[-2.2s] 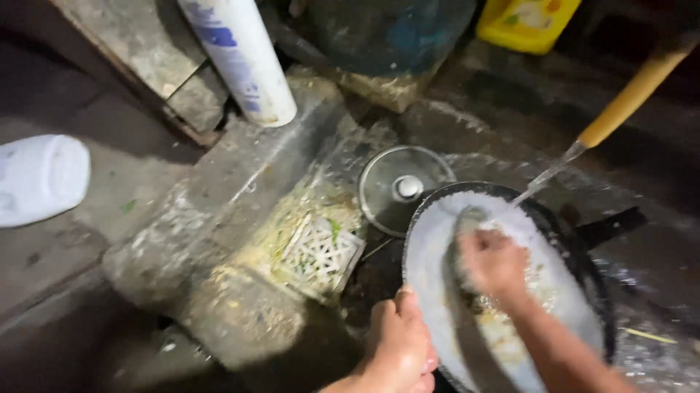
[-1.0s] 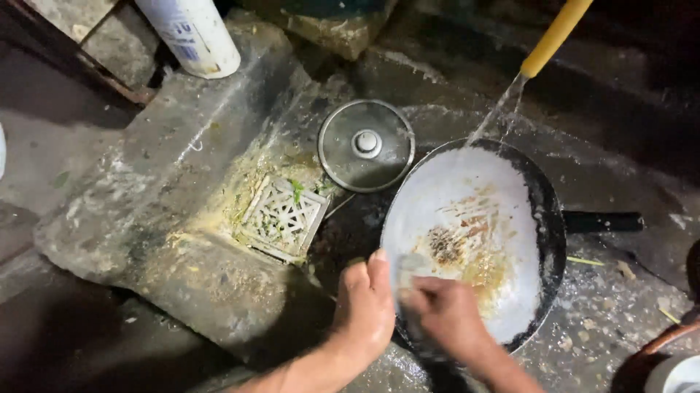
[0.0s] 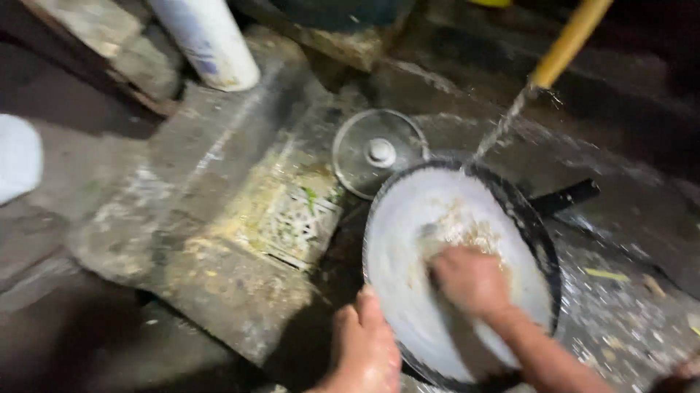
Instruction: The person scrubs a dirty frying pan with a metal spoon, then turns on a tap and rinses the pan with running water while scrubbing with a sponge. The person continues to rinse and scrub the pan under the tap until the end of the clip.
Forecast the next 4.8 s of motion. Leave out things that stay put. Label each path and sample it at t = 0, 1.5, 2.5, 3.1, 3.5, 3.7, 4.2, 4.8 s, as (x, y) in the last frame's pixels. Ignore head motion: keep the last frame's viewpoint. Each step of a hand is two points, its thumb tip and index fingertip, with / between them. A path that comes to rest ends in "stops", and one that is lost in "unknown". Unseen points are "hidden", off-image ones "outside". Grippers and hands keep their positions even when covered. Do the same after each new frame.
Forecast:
black-rimmed metal wok: (462, 273) (478, 278) (476, 246) (478, 248) (483, 246) (482, 252) (497, 255) (504, 250)
steel wool scrubber with dark scouring pad: (435, 253) (442, 221) (405, 205) (416, 225) (455, 296) (456, 287) (461, 320) (491, 273)
left hand: (371, 278)/(385, 331) (400, 324)/(382, 288) (379, 203)/(388, 230) (392, 197)/(395, 236) (403, 183)/(400, 223) (410, 180)/(410, 221) (425, 176)/(422, 217) (431, 190)/(431, 148)
right hand: (438, 281)/(443, 294) (444, 210)/(441, 221) (403, 203)/(404, 202) (418, 229)/(419, 223) (459, 303)/(463, 305) (452, 283)/(452, 283) (456, 330)/(456, 322) (488, 282)/(488, 284)

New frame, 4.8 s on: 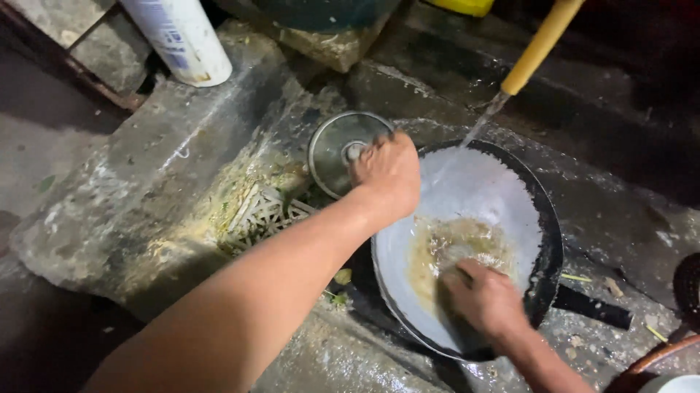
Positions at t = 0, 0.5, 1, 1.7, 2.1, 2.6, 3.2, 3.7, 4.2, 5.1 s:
black-rimmed metal wok: (467, 250) (479, 249) (475, 254) (469, 251) (434, 279) (422, 259) (429, 232) (435, 238) (440, 235) (433, 242)
steel wool scrubber with dark scouring pad: (454, 273) (454, 275) (399, 248) (399, 248) (399, 248) (377, 239) (371, 241) (404, 204) (388, 229) (408, 254)
left hand: (397, 190)/(398, 147) (476, 145)/(473, 152) (474, 232)/(451, 237) (438, 352)/(422, 339) (392, 354)/(373, 338) (406, 335)/(383, 332) (408, 277)/(383, 296) (416, 267)/(386, 288) (429, 266)/(404, 284) (435, 260)/(410, 276)
right hand: (453, 281)/(453, 283) (465, 289)/(474, 252) (517, 357)/(517, 357) (477, 355)/(473, 341) (442, 320)/(450, 278) (376, 255)/(390, 224) (391, 251)/(403, 266) (411, 219)/(413, 218) (396, 240)/(408, 254) (449, 258)/(448, 262)

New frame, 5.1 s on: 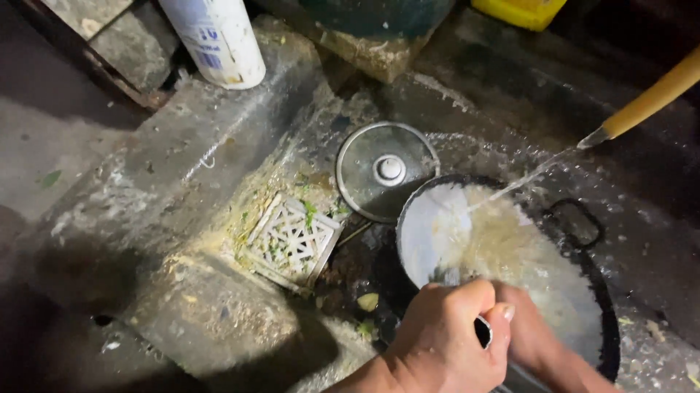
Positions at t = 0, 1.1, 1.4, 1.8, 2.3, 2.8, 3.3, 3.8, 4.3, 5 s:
black-rimmed metal wok: (507, 286) (518, 285) (541, 287) (542, 299) (543, 307) (525, 312) (541, 310) (546, 299) (523, 294) (518, 286)
steel wool scrubber with dark scouring pad: (448, 278) hidden hidden (449, 271) (449, 280) (447, 298) (482, 261) (449, 254) (466, 222) (473, 274)
left hand: (509, 308)/(478, 324) (529, 326)/(517, 330) (524, 321)/(494, 335) (499, 310)/(464, 327) (497, 318)/(469, 339) (504, 345)/(475, 356) (518, 337)/(485, 351) (526, 329)/(490, 346) (510, 333)/(480, 353) (507, 346)/(474, 360)
right hand: (489, 283)/(488, 286) (512, 328)/(514, 324) (500, 335)/(517, 348) (467, 309)/(481, 318) (456, 327)/(465, 331) (467, 327)/(473, 326) (481, 279)/(490, 301) (448, 261)/(475, 282) (461, 228)/(472, 249) (487, 290)/(492, 301)

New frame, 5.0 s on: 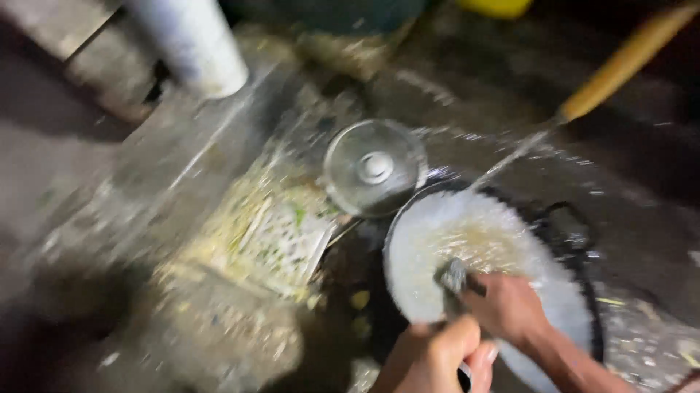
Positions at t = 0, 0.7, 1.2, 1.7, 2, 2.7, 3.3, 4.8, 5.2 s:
black-rimmed metal wok: (492, 289) (505, 305) (499, 315) (503, 315) (496, 313) (535, 331) (677, 245) (475, 308) (476, 299)
steel wool scrubber with dark scouring pad: (457, 279) (456, 297) (472, 364) (465, 287) (518, 324) (689, 303) outside (592, 240) (554, 225)
left hand: (484, 349)/(452, 365) (490, 347)/(453, 364) (473, 344)/(441, 360) (462, 352)/(430, 370) (417, 318)/(398, 326) (387, 327)/(370, 317) (466, 252)/(449, 217) (377, 302)/(353, 285) (577, 170)/(515, 162)
right hand: (474, 295)/(481, 306) (467, 306)/(480, 317) (475, 368)/(472, 358) (477, 302)/(480, 310) (530, 344)/(530, 315) outside outside (610, 265)/(600, 229) (558, 181)/(551, 170)

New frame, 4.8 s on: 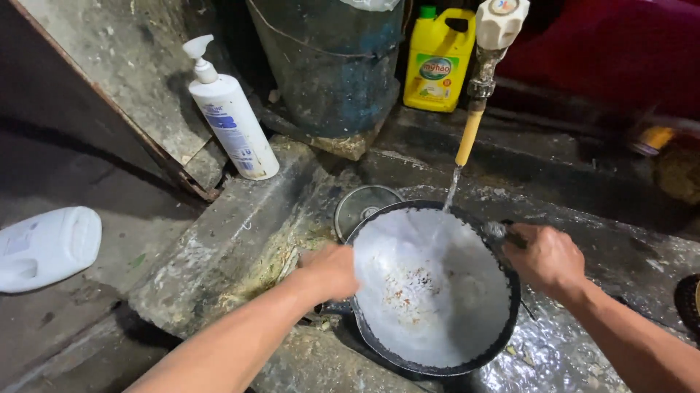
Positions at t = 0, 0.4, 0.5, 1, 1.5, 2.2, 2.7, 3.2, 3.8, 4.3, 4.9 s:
black-rimmed metal wok: (431, 287) (431, 280) (431, 280) (431, 280) (431, 280) (431, 280) (418, 277) (402, 316) (410, 300) (418, 306) (424, 304)
steel wool scrubber with dark scouring pad: (501, 234) (466, 224) (463, 221) (460, 212) (454, 216) (436, 278) (420, 305) (406, 313) (389, 322) (396, 326) (395, 330)
left hand: (361, 281)/(347, 275) (458, 187)/(438, 190) (458, 184)/(433, 184) (463, 181)/(445, 182) (460, 185)/(433, 186) (330, 304)/(351, 280) (386, 326)/(371, 315) (396, 332)/(377, 348) (390, 330)/(382, 349) (390, 334)/(372, 349) (406, 338)/(391, 361)
right hand: (510, 246)/(508, 227) (462, 197)/(462, 193) (466, 196)/(465, 196) (464, 184)/(449, 194) (450, 196)/(445, 196) (440, 295)/(439, 275) (420, 313)/(418, 288) (391, 389)/(387, 386) (397, 332)/(397, 337) (401, 341)/(394, 342) (396, 343)/(392, 348)

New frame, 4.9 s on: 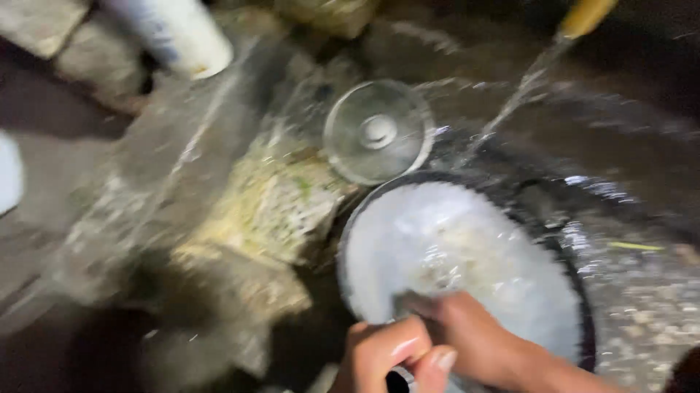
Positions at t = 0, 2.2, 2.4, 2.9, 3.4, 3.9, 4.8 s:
black-rimmed metal wok: (466, 284) (460, 288) (468, 290) (470, 294) (461, 288) (457, 293) (449, 301)
steel wool scrubber with dark scouring pad: (416, 308) (464, 232) (403, 299) (459, 241) (413, 267) (483, 325) (458, 348)
left hand: (444, 355)/(420, 390) (457, 358)/outside (464, 372)/outside (459, 362)/outside (454, 364)/outside (459, 375)/outside (478, 381)/outside
right hand: (417, 327)/(412, 333) (461, 244)/(463, 241) (412, 299)/(408, 300) (447, 252)/(444, 248) (412, 261)/(415, 268) (500, 331)/(490, 334) (478, 364)/(467, 364)

